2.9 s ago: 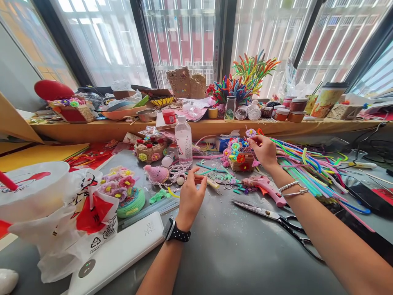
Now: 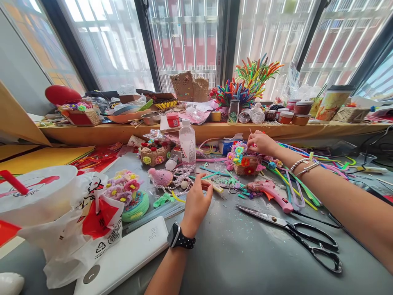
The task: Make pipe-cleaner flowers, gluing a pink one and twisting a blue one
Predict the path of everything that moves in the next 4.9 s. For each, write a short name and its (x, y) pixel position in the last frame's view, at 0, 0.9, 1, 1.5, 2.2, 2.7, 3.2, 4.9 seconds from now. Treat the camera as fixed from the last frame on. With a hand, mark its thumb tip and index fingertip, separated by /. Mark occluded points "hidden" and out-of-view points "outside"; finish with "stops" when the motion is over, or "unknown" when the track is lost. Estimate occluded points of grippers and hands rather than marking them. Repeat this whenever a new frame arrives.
right hand: (247, 148)/(247, 150) (280, 165)/(275, 165) (286, 197)/(276, 196) (311, 184)/(307, 183) (308, 165)/(314, 157) (326, 193)/(327, 195) unknown

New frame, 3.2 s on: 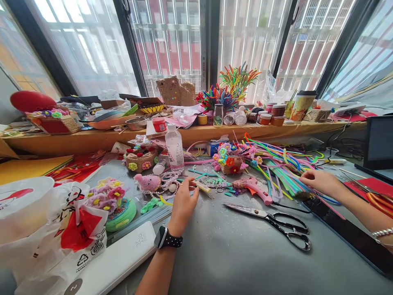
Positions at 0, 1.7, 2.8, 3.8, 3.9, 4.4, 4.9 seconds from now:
light blue pipe cleaner: hidden (308, 184) (262, 158) (199, 182) (199, 182) stops
left hand: (197, 188)/(195, 180) (197, 188)/(196, 179) (213, 195)/(203, 172) (200, 183)/(204, 179) (199, 181)/(203, 180) stops

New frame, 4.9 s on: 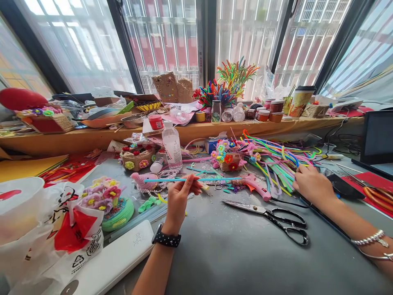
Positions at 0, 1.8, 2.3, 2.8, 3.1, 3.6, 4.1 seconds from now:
light blue pipe cleaner: (194, 179) (181, 184) (185, 181) (182, 179) (182, 177) (183, 179) (177, 175)
light blue pipe cleaner: hidden hidden (320, 184) (316, 107) (242, 154) (243, 166) (226, 186)
left hand: (194, 177)/(199, 180) (190, 177)/(194, 181) (182, 175)/(186, 183) (175, 174)/(183, 178) (188, 177)/(191, 169) (195, 178)/(191, 173) (190, 177)/(183, 167)

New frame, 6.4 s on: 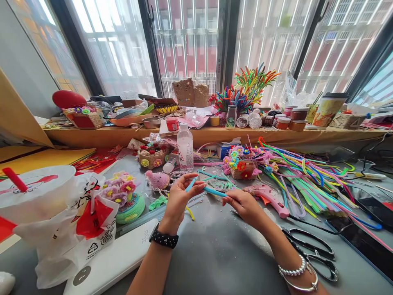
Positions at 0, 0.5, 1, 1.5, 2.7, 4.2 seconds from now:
light blue pipe cleaner: (192, 183) (181, 182) (200, 182) (200, 181) (195, 174) (187, 176)
light blue pipe cleaner: (215, 192) (212, 188) (215, 193) (214, 193) (218, 182) (216, 181)
left hand: (205, 185)/(198, 176) (192, 176)/(191, 174) (206, 185)/(202, 177) (203, 183)/(198, 176) (197, 178)/(191, 172) (194, 177)/(183, 171)
right hand: (224, 198)/(223, 207) (224, 196)/(222, 207) (221, 201)/(218, 209) (221, 202)/(216, 211) (242, 184)/(238, 182) (239, 188)/(237, 181)

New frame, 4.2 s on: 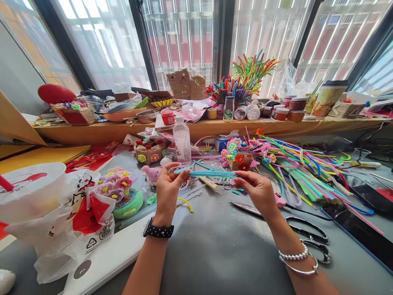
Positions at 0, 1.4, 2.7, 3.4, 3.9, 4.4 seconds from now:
light blue pipe cleaner: (183, 170) (157, 171) (160, 172) (162, 171) (169, 169) (174, 171)
light blue pipe cleaner: (212, 174) (198, 157) (195, 151) (196, 150) (207, 155) (214, 157)
black-handled scissors: (281, 220) (279, 221) (238, 177) (231, 181) (238, 175) (244, 172)
left hand: (190, 170)/(179, 165) (171, 167)/(165, 165) (173, 168)/(167, 166) (174, 169)/(168, 167) (184, 170)/(176, 164) (192, 172)/(185, 165)
right hand: (236, 179)/(234, 173) (325, 251)/(306, 239) (250, 205)/(237, 206) (266, 209)/(240, 225) (273, 197)/(246, 215) (280, 200)/(248, 213)

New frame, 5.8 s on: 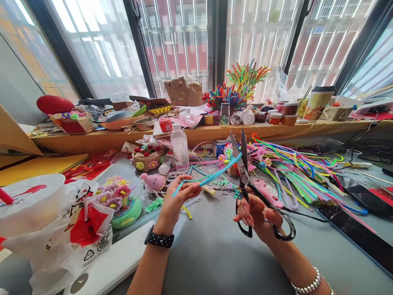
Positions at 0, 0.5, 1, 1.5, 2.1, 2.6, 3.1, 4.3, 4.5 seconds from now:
light blue pipe cleaner: (182, 183) (183, 184) (184, 185) (186, 185) (185, 184) (171, 180) (167, 180) (184, 185) (191, 186)
light blue pipe cleaner: (220, 171) (221, 170) (222, 172) (223, 172) (230, 183) (213, 178) (205, 176) (241, 180) (241, 179)
black-handled scissors: (244, 178) (245, 179) (246, 179) (245, 176) (261, 174) (285, 207) hidden (296, 231) (296, 231)
left hand: (199, 185)/(192, 179) (201, 186)/(194, 181) (202, 186)/(194, 182) (205, 189)/(197, 183) (203, 187)/(196, 182) (186, 176)/(180, 174) (178, 174)/(173, 172) (197, 188)/(198, 186) (189, 226)/(211, 197)
right hand: (266, 210)/(248, 214) (279, 210)/(249, 213) (267, 216)/(248, 215) (282, 212)/(245, 208) (262, 192)/(260, 210) (285, 231)/(295, 234) unknown

